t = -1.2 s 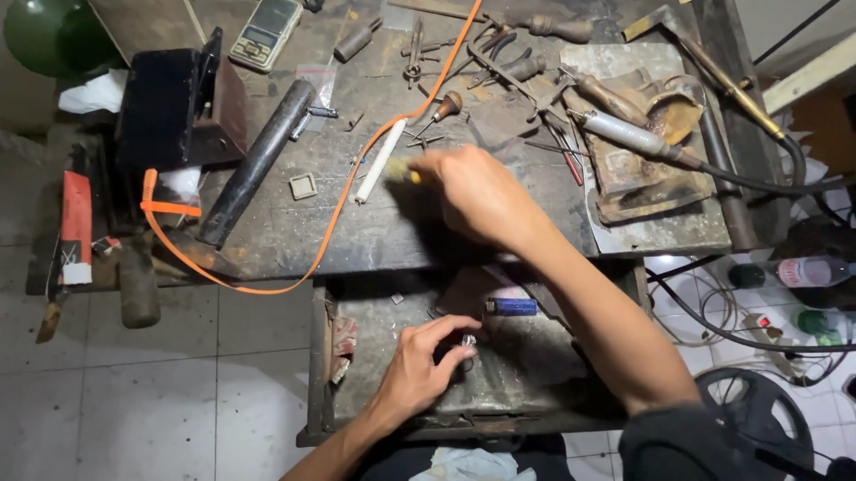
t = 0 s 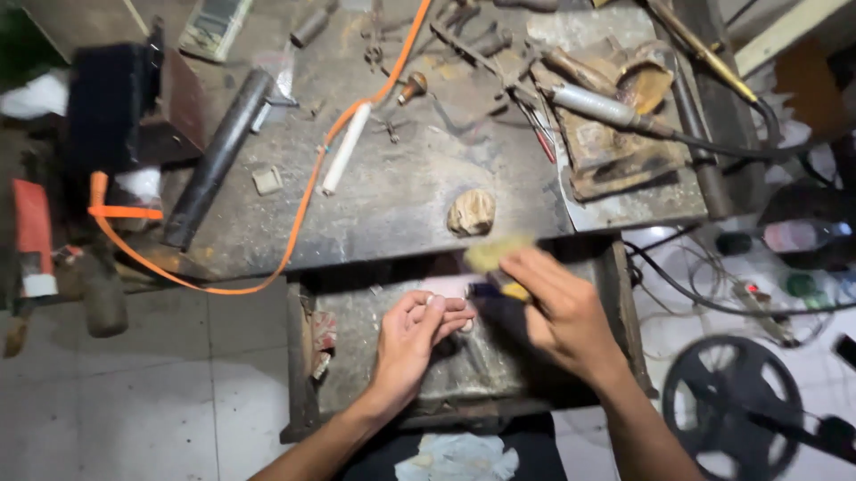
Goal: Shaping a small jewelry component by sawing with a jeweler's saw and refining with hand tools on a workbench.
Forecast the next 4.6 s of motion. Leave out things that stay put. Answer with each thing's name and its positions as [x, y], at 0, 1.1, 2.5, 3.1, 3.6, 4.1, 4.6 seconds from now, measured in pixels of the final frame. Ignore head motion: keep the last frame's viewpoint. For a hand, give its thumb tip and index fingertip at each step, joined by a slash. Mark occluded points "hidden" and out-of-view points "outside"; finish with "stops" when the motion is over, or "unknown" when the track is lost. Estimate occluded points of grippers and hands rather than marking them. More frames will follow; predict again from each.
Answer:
yellow-handled brush: [499, 265] [480, 307] [528, 320] stops
small silver ring: [467, 322] hidden [432, 288] [418, 274] [414, 269] stops
left hand: [440, 300]/[443, 306] [449, 286]/[443, 283] [435, 292]/[436, 280] [418, 279]/[414, 276] [417, 274]/[414, 263] [421, 283]/[413, 262] [417, 278]/[410, 262]
right hand: [541, 302]/[505, 263] [490, 318]/[498, 292] [551, 284]/[557, 250] [542, 149]/[543, 150] [483, 94]/[476, 87] [374, 17]/[374, 24] [318, 63]/[313, 67]

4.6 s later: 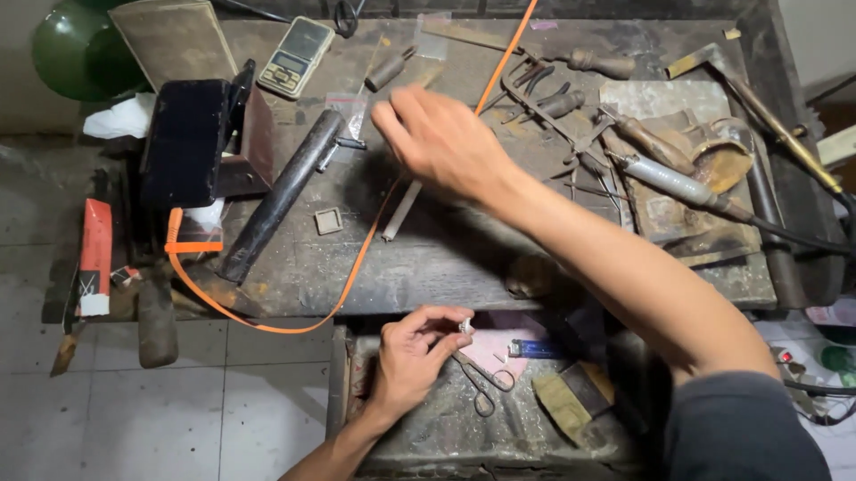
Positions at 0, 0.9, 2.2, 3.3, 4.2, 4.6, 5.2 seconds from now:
small silver ring: [465, 325] [560, 278] [557, 279] [555, 279] [554, 287] stops
long flat hand file: hidden [604, 337] [551, 309] [549, 311] [544, 256] [546, 271] [544, 263]
left hand: [469, 337]/[464, 320] [555, 287]/[549, 286] [541, 281]/[536, 289] [544, 280]/[542, 286] [544, 281]/[542, 287] [548, 283]/[545, 289] [532, 280]/[537, 286]
right hand: [400, 115]/[395, 120] [588, 414]/[589, 364] [563, 363]/[561, 339] [555, 361]/[549, 346] [559, 315]/[550, 302] [557, 331]/[551, 316] [564, 322]/[557, 298]

